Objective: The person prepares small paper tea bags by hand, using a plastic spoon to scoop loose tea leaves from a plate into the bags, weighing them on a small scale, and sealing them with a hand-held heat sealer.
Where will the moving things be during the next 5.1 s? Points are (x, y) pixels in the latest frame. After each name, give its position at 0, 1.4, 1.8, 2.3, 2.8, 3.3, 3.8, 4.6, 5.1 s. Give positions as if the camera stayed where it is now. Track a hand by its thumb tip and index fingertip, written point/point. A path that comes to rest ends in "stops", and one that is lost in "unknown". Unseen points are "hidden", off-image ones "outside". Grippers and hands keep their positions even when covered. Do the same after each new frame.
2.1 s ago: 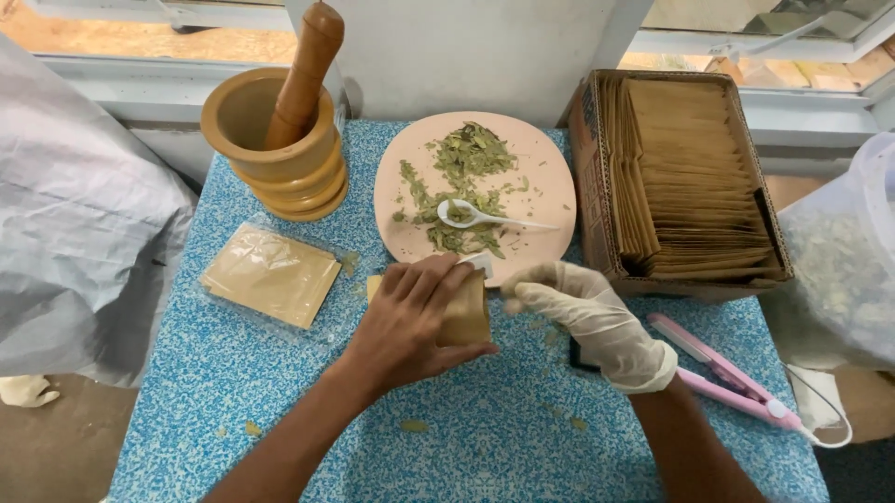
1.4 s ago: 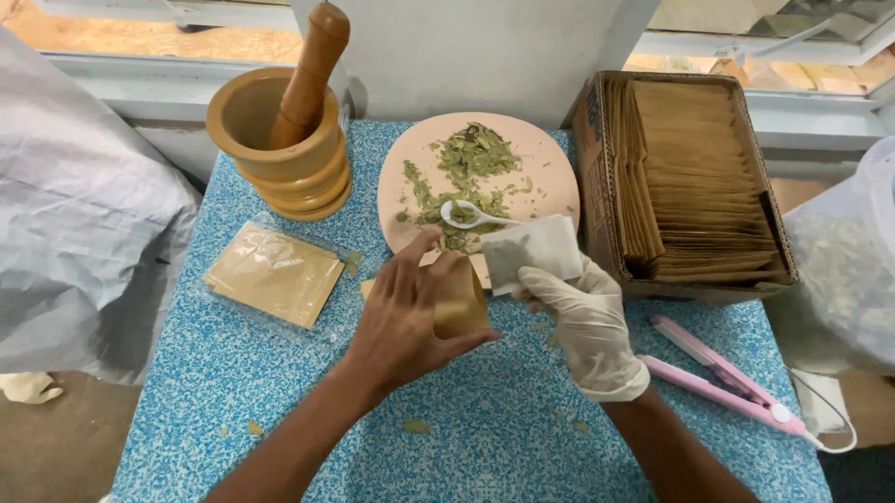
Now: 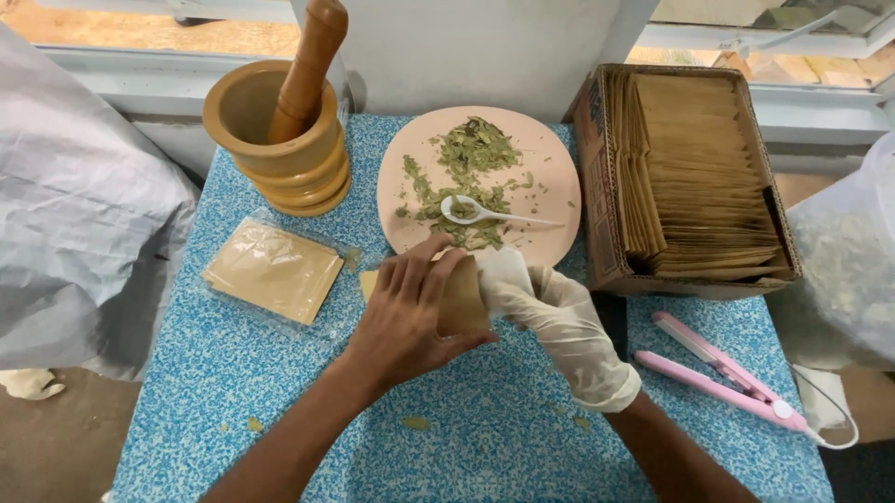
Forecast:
brown paper pouch: (441, 298) (459, 337) (466, 343) (472, 352) (469, 352) (458, 323) (453, 311) (457, 315) (464, 322)
white filled tea bag: (502, 275) (514, 330) (513, 357) hidden hidden hidden hidden hidden hidden
left hand: (494, 340)/(465, 252) (496, 401)/(499, 289) (498, 401)/(505, 295) (501, 403)/(511, 307) (500, 402)/(504, 302) (494, 380)/(486, 270) (496, 366)/(484, 265) (501, 370)/(486, 268) (491, 345)/(478, 260)
right hand: (491, 280)/(509, 276) (534, 371)/(546, 292) (537, 368)/(537, 287) (530, 376)/(521, 289) (501, 387)/(491, 300) (532, 340)/(505, 319) (485, 290)/(490, 257) (502, 345)/(457, 290) (475, 321)/(463, 319)

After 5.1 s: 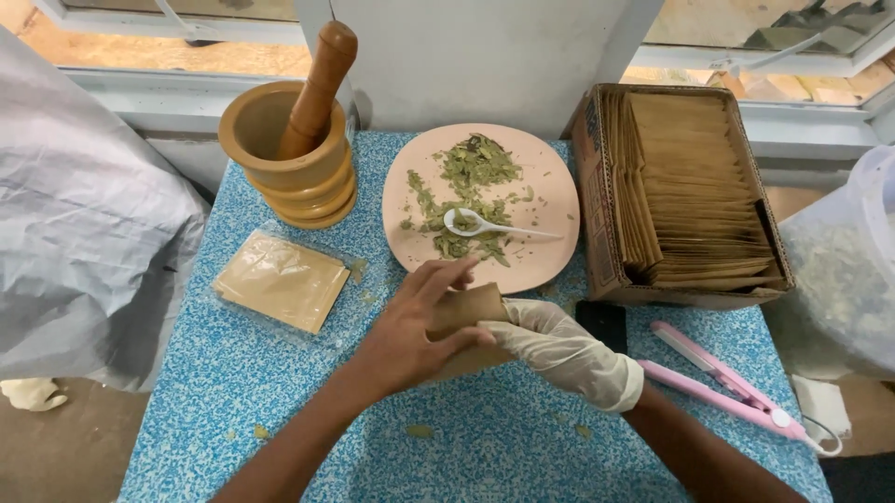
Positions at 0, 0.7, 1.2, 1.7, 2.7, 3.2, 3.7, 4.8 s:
brown paper pouch: (466, 328) (465, 327) (457, 340) (456, 325) (470, 328) (474, 337) (472, 333) (480, 340)
pink hand-held heat sealer: (724, 384) (724, 384) (724, 384) (724, 384) (538, 294) (519, 302) (520, 300) (527, 301)
left hand: (492, 350)/(479, 267) (453, 283)/(455, 280) (465, 302)/(458, 264) (454, 295)/(438, 241) (464, 299)/(448, 255) (466, 306)/(451, 255) (465, 307)/(451, 254) (473, 310)/(461, 259)
right hand: (477, 328)/(464, 326) (484, 306)/(497, 277) (488, 311)/(494, 304) (639, 348)/(645, 305) (518, 313)/(515, 261) (494, 320)/(501, 281) (500, 314)/(508, 282) (503, 308)/(510, 289)

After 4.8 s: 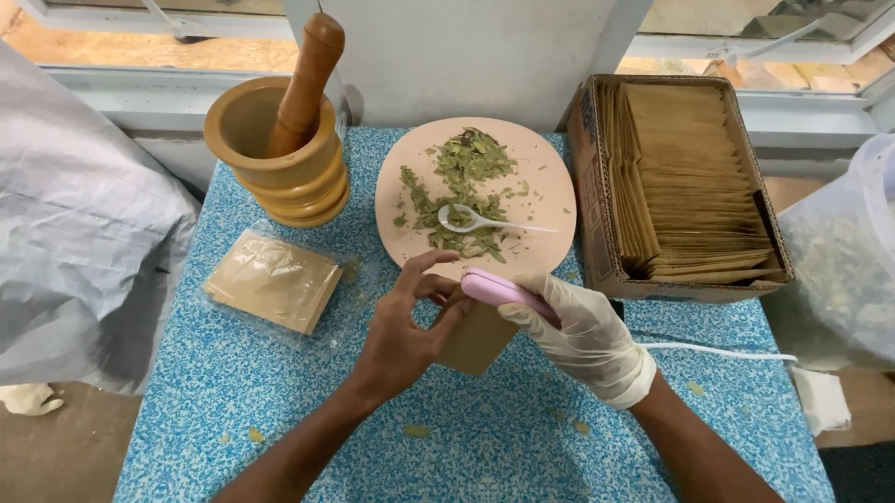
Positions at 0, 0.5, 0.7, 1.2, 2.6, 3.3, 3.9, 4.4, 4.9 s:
brown paper pouch: (477, 337) (477, 340) (477, 339) (476, 340) (476, 339) (477, 343) (482, 327) (515, 306) (663, 193)
pink hand-held heat sealer: (522, 298) (521, 300) (523, 298) (521, 300) (520, 300) (521, 303) (629, 320) (707, 375) (796, 375)
left hand: (470, 307)/(457, 256) (470, 308)/(457, 256) (470, 308)/(457, 256) (469, 309)/(458, 256) (469, 309)/(457, 257) (474, 311)/(458, 256) (471, 310)/(457, 254) (506, 282)/(494, 238) (678, 197)/(670, 129)
right hand: (500, 304)/(507, 285) (502, 306)/(508, 286) (500, 305)/(507, 287) (496, 305)/(501, 285) (498, 307)/(504, 288) (496, 309)/(503, 288) (584, 332)/(589, 275) (655, 377)/(691, 321) (635, 283)/(664, 246)

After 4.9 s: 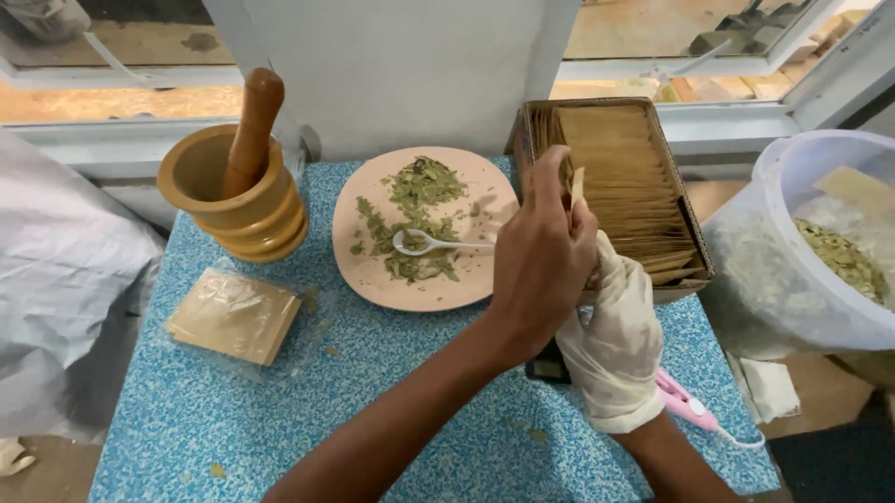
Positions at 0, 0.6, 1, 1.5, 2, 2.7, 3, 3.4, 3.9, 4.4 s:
brown paper pouch: (578, 203) (641, 190) (608, 197) (589, 208) hidden hidden hidden hidden hidden hidden
left hand: (588, 206)/(572, 147) (553, 247)/(585, 227) (546, 238)/(569, 228) (558, 208)/(570, 210) (593, 200)/(591, 162) (582, 210)/(580, 177) (525, 257)/(518, 210) (407, 317)/(394, 278) stops
right hand: (567, 287)/(586, 250) (633, 227)/(659, 210) (609, 226)/(627, 204) (580, 231)/(606, 197) (581, 239)/(593, 207) (565, 261)/(572, 226) (546, 267)/(553, 232) (455, 314)/(470, 270) (471, 311)/(485, 268) (473, 311)/(486, 267)

